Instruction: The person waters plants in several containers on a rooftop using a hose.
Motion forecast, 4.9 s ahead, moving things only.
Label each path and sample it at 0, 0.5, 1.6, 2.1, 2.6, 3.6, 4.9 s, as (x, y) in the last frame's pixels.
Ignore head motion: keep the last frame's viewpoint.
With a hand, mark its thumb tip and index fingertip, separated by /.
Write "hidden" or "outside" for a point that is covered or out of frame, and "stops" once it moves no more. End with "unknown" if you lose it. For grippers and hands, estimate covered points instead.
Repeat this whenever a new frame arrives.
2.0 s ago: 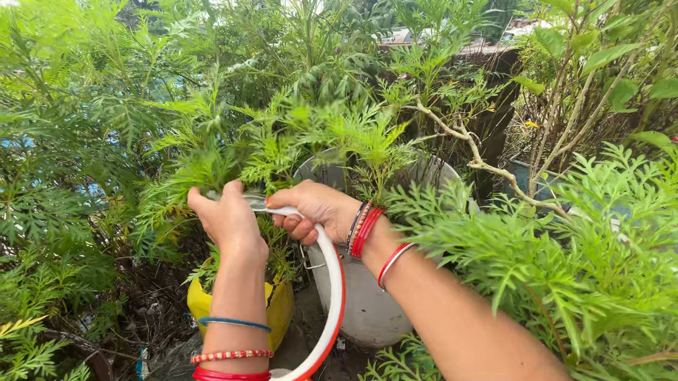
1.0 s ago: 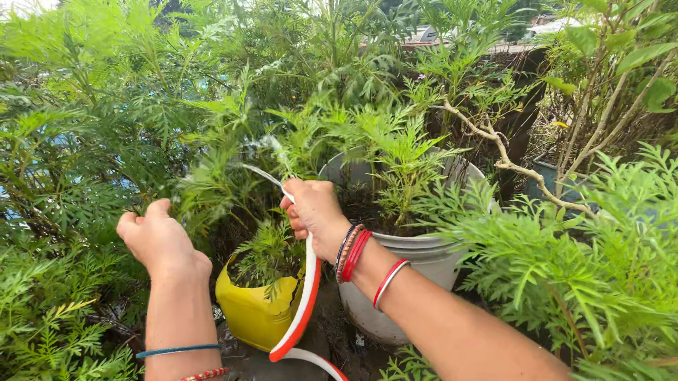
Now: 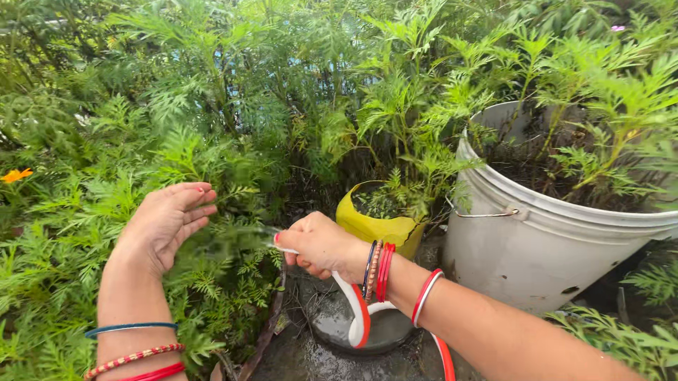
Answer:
white and orange garden hose: (359, 312) (339, 318) (330, 345) (329, 340) (324, 338) (334, 333) (337, 361)
left hand: (199, 190)/(208, 187) (195, 202)/(203, 198) (200, 218)/(206, 216) (211, 224)/(216, 220) (180, 212)/(185, 201) (202, 203)/(205, 201) (244, 204)/(240, 200)
right hand: (276, 239)/(296, 261) (259, 238)/(272, 263) (229, 261)/(242, 288) (229, 254)/(240, 281) (232, 250)/(241, 276) (245, 250)/(259, 274) (232, 296)/(253, 316)

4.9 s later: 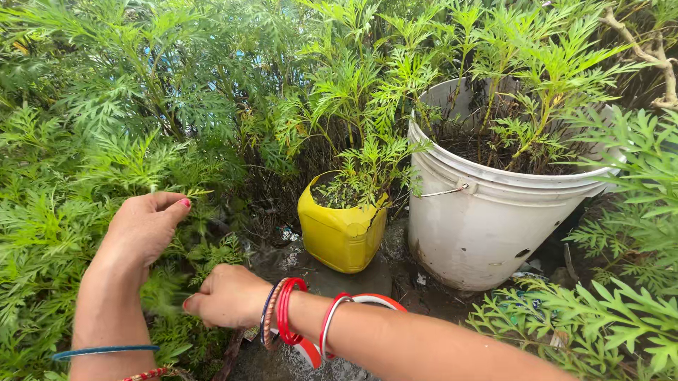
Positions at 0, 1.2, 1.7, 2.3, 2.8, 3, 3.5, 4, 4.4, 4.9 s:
white and orange garden hose: (306, 350) (305, 340) (305, 339) (292, 282) (316, 261) (332, 251) (366, 228) (370, 249) (335, 238) (319, 267)
left hand: (187, 205)/(184, 201) (201, 203)/(198, 199) (190, 202)/(191, 201) (198, 202)/(200, 198) (249, 190)/(248, 184) (272, 186)/(272, 180) (305, 181)/(304, 176) (264, 197)/(265, 191) (253, 204)/(255, 197) (245, 220)/(248, 214)
right hand: (185, 305)/(212, 321) (197, 285)/(220, 308) (197, 279)/(216, 300) (271, 173)/(269, 198) (311, 153)/(306, 175) (334, 142)/(330, 161) (405, 111)/(400, 126) (315, 153)/(327, 172) (322, 124)/(323, 149) (246, 175)/(264, 196)

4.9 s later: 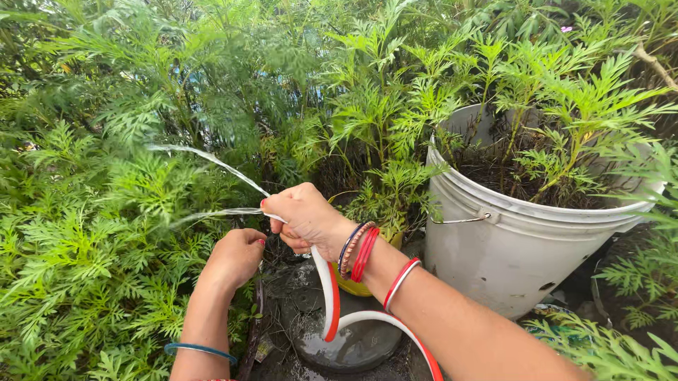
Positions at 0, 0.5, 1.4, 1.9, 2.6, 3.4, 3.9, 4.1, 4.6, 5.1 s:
white and orange garden hose: (332, 298) (297, 309) (307, 312) (311, 309) (314, 321) (324, 314) (326, 266) (328, 266) (338, 291) (344, 280)
left hand: (260, 245)/(263, 238) (268, 249)/(269, 248) (265, 247)/(265, 255) (258, 232)/(258, 229) (210, 211)/(192, 197) (215, 211)/(194, 198) (221, 211)/(199, 197) (222, 209)/(200, 196) (224, 206)/(203, 194) (231, 203)/(210, 190)
right hand: (264, 204)/(280, 225) (236, 212)/(248, 240) (247, 214)/(256, 241) (270, 205)/(274, 228) (262, 225)/(271, 245) (268, 213)/(277, 235) (362, 152)/(350, 173) (357, 154)/(348, 175) (300, 185)/(306, 210) (328, 171)/(329, 195)

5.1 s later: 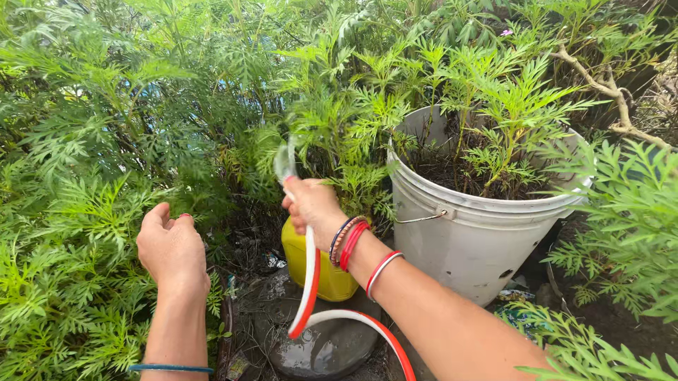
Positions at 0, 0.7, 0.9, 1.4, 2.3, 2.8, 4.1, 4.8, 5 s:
white and orange garden hose: (310, 286) (321, 263) (345, 279) (364, 251) (389, 239) (387, 234) (418, 221) (442, 189) (472, 163)
left hand: (186, 217)/(163, 205) (204, 212)/(182, 200) (221, 207)/(201, 193) (293, 169)/(282, 160) (329, 172)/(317, 160) (327, 175)/(317, 163) (414, 142)/(406, 115) (435, 167)/(434, 212) (466, 149)/(468, 202)
right hand: (287, 177)/(290, 201) (363, 135)/(352, 156) (307, 168)/(316, 191) (376, 128)/(371, 151) (436, 116)/(429, 130) (428, 102)/(421, 121) (440, 112)/(436, 125) (454, 92)/(449, 103) (467, 75)/(465, 84)

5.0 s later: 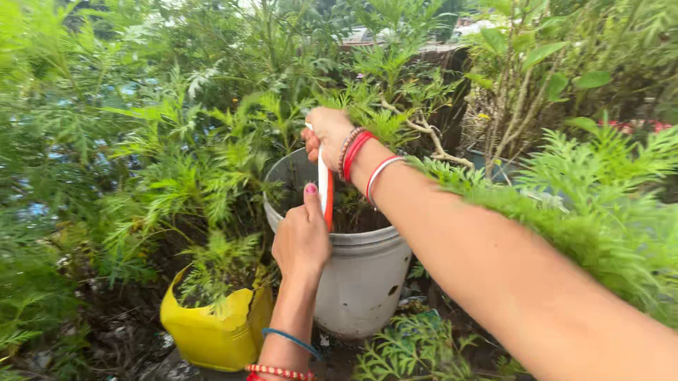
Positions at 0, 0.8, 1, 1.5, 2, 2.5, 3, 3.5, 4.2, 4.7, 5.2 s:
white and orange garden hose: (326, 196) (507, 288) (432, 269) (405, 270) (415, 259) (389, 251) (387, 255) (397, 251) stops
left hand: (311, 187)/(326, 233) (456, 171)/(499, 188) (436, 179)/(455, 209) (348, 118)/(354, 134) (331, 151)/(338, 159) (325, 155)/(331, 159) (337, 158)/(341, 162) (362, 159)/(366, 162) (375, 134)/(398, 145) (375, 145)/(396, 147) (378, 150)/(394, 149)
right hand: (309, 118)/(309, 127) (396, 102)/(401, 115) (401, 111)/(403, 120) (418, 151)/(418, 165) (388, 146)/(393, 168) (423, 128)/(412, 149) (395, 144)/(391, 162) (399, 135)/(396, 156) (391, 133)/(385, 148) (387, 136)/(381, 160) (386, 139)/(382, 161)

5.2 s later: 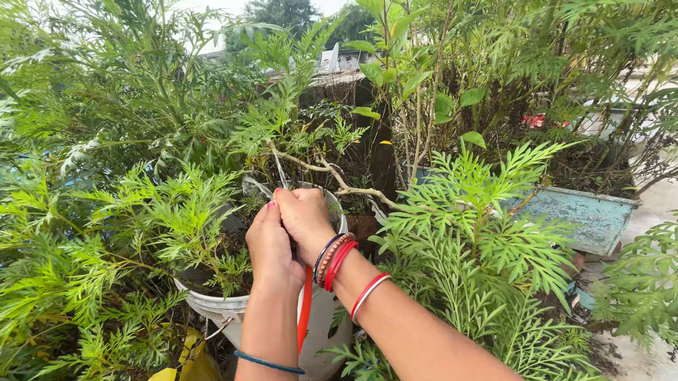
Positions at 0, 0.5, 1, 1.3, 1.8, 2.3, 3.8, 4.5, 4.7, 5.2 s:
white and orange garden hose: (306, 300) (302, 301) (290, 291) (299, 300) (296, 306) (295, 315) (293, 321) (286, 302) (285, 317) (283, 284)
left hand: (273, 203)/(289, 199) (268, 199)/(274, 190) (249, 208)/(262, 204) (257, 207)/(272, 204) (236, 215)/(244, 212) (213, 224)/(218, 220) (212, 226)/(233, 231) (217, 224)/(229, 221) (212, 225)/(233, 230) (217, 225)/(224, 220)
right hand: (279, 192)/(279, 214) (273, 189)/(267, 209) (265, 207)/(263, 219) (270, 204)/(269, 217) (301, 186)/(295, 193) (262, 209)/(256, 220) (235, 228)/(248, 236) (265, 196)/(257, 201) (233, 223)/(238, 233) (295, 182)/(287, 186)

